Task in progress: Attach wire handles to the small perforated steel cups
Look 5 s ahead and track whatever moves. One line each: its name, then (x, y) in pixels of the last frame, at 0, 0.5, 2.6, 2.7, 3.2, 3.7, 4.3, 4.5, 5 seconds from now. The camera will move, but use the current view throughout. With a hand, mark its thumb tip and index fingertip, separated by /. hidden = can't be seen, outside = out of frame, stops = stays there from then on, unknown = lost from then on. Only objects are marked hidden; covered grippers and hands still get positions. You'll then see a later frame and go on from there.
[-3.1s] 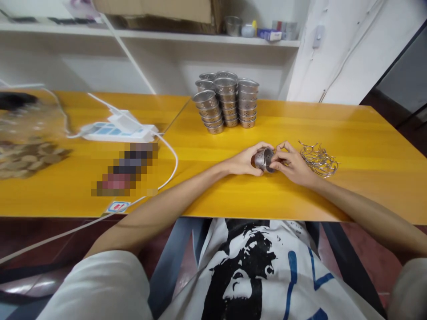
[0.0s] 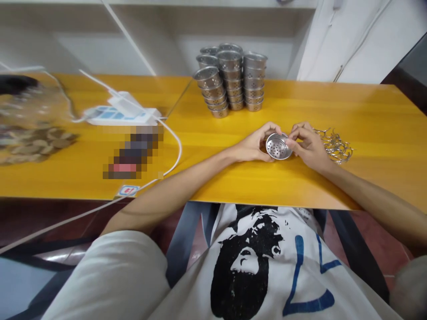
small perforated steel cup: (278, 147) (280, 141) hidden (303, 77) stops
small perforated steel cup: (256, 61) (256, 61) (250, 58) (249, 55) (264, 113) (272, 139) (274, 141) (278, 143) (282, 146)
thin curved wire handle: hidden hidden hidden hidden hidden hidden hidden (313, 114) (288, 137)
left hand: (276, 164)/(279, 135) (281, 159)/(282, 128) (272, 147)/(278, 137) (272, 147)/(278, 136) (275, 140)/(259, 102) (276, 156)/(276, 121) (276, 158)/(278, 123) (276, 159)/(280, 122) (276, 163)/(284, 129)
right hand: (284, 142)/(289, 141) (282, 141)/(293, 135) (249, 64)/(258, 73) (249, 63)/(257, 70) (267, 124)/(270, 127) (314, 127)/(314, 124) (316, 119)/(310, 121) (309, 114)/(301, 116) (281, 137)/(283, 142)

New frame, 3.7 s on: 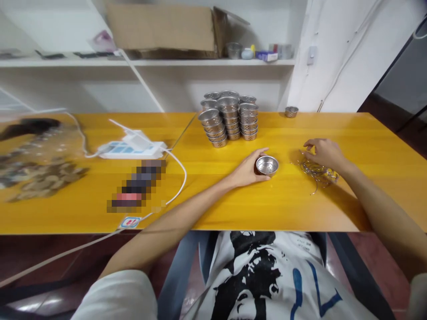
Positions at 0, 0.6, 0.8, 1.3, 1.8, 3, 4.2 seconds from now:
small perforated steel cup: (266, 166) (268, 168) (271, 170) (276, 174) (276, 174) (268, 174) (268, 173)
thin curved wire handle: hidden hidden (300, 143) (280, 163) (279, 164) (272, 173) (270, 170)
left hand: (271, 180)/(269, 149) (271, 183)/(271, 150) (271, 184)/(273, 150) (271, 187)/(277, 156) (272, 188)/(275, 171) (272, 192)/(274, 173) (271, 191)/(268, 169)
right hand: (304, 152)/(304, 148) (304, 145)/(299, 146) (296, 143)/(291, 144) (275, 164)/(277, 167) (275, 163)/(276, 165) (272, 182)/(276, 182) (268, 182)/(279, 183)

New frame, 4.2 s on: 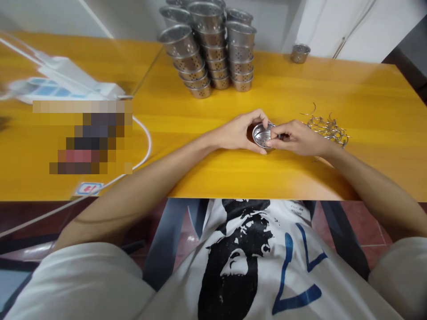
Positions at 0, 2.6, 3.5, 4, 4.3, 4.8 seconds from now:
small perforated steel cup: (264, 136) hidden (315, 56) stops
small perforated steel cup: (241, 35) (241, 35) outside (261, 127) (266, 130) (266, 131)
left hand: (268, 158)/(265, 130) (257, 123)/(263, 119) (257, 122)/(257, 100) (267, 144)/(268, 111) (267, 148)/(271, 114) (268, 149)/(272, 116)

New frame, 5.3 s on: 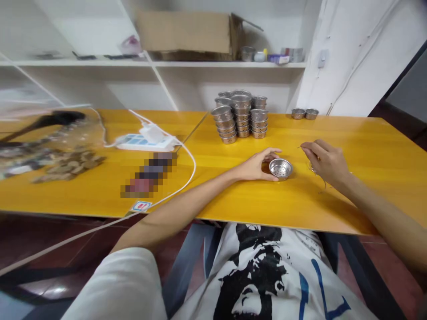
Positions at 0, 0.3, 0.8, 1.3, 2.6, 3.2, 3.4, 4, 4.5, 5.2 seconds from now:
small perforated steel cup: (280, 169) (282, 170) (284, 177) stops
thin curved wire handle: (302, 148) (296, 152) (296, 160) (292, 165) (285, 168) (285, 170) (285, 170) (283, 171) (286, 171) (285, 175)
left hand: (278, 184)/(283, 154) (279, 185)/(285, 155) (282, 191)/(288, 162) (279, 195)/(287, 167) (278, 198)/(286, 171) (278, 197)/(287, 170) (278, 196)/(287, 169) (278, 196)/(287, 170) (275, 189)/(285, 167) (279, 189)/(283, 170)
right hand: (303, 150)/(298, 151) (294, 154)/(297, 156) (294, 158)/(296, 160) (292, 171)/(292, 166) (290, 169)/(283, 172) (290, 173)/(281, 175) (291, 173)/(281, 174) (290, 174)/(279, 175) (290, 172)/(296, 183) (285, 182)/(296, 191)

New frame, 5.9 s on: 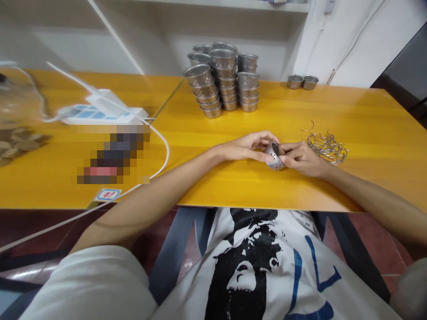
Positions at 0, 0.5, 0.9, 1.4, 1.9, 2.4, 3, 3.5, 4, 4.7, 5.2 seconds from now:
small perforated steel cup: (275, 156) (276, 157) (276, 157) (277, 157) (275, 141) (325, 97) (329, 85) (324, 84) stops
left hand: (274, 165)/(279, 147) (273, 166)/(279, 148) (272, 167)/(279, 148) (270, 172)/(278, 147) (276, 157)/(275, 128) (269, 147)/(272, 125) (268, 145)/(272, 128) (268, 145)/(272, 126) (216, 73)/(196, 56) (204, 73)/(200, 75) unknown
right hand: (279, 159)/(294, 169) (280, 159)/(296, 168) (279, 160)/(293, 171) (280, 151)/(287, 157) (281, 144)/(278, 131) (326, 100)/(328, 100) (334, 85)/(331, 78) (330, 92)/(335, 85) (365, 81)/(363, 80) (318, 118)/(315, 120) (315, 125)/(308, 126)

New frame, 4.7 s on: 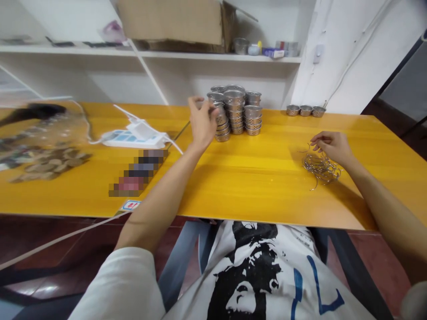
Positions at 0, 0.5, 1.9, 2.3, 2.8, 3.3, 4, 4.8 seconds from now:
small perforated steel cup: (215, 110) hidden (277, 170) (279, 174) (279, 177) (279, 176) (271, 178) (272, 174)
thin curved wire handle: hidden hidden hidden (303, 147) (284, 161) (279, 165) (275, 167) (273, 167)
right hand: (313, 142)/(311, 143) (311, 147)/(305, 148) (306, 149)/(305, 151) (305, 146)/(303, 148) (288, 162)/(284, 163) (281, 168)/(273, 169) (280, 167)/(274, 169) (274, 170)/(273, 173)

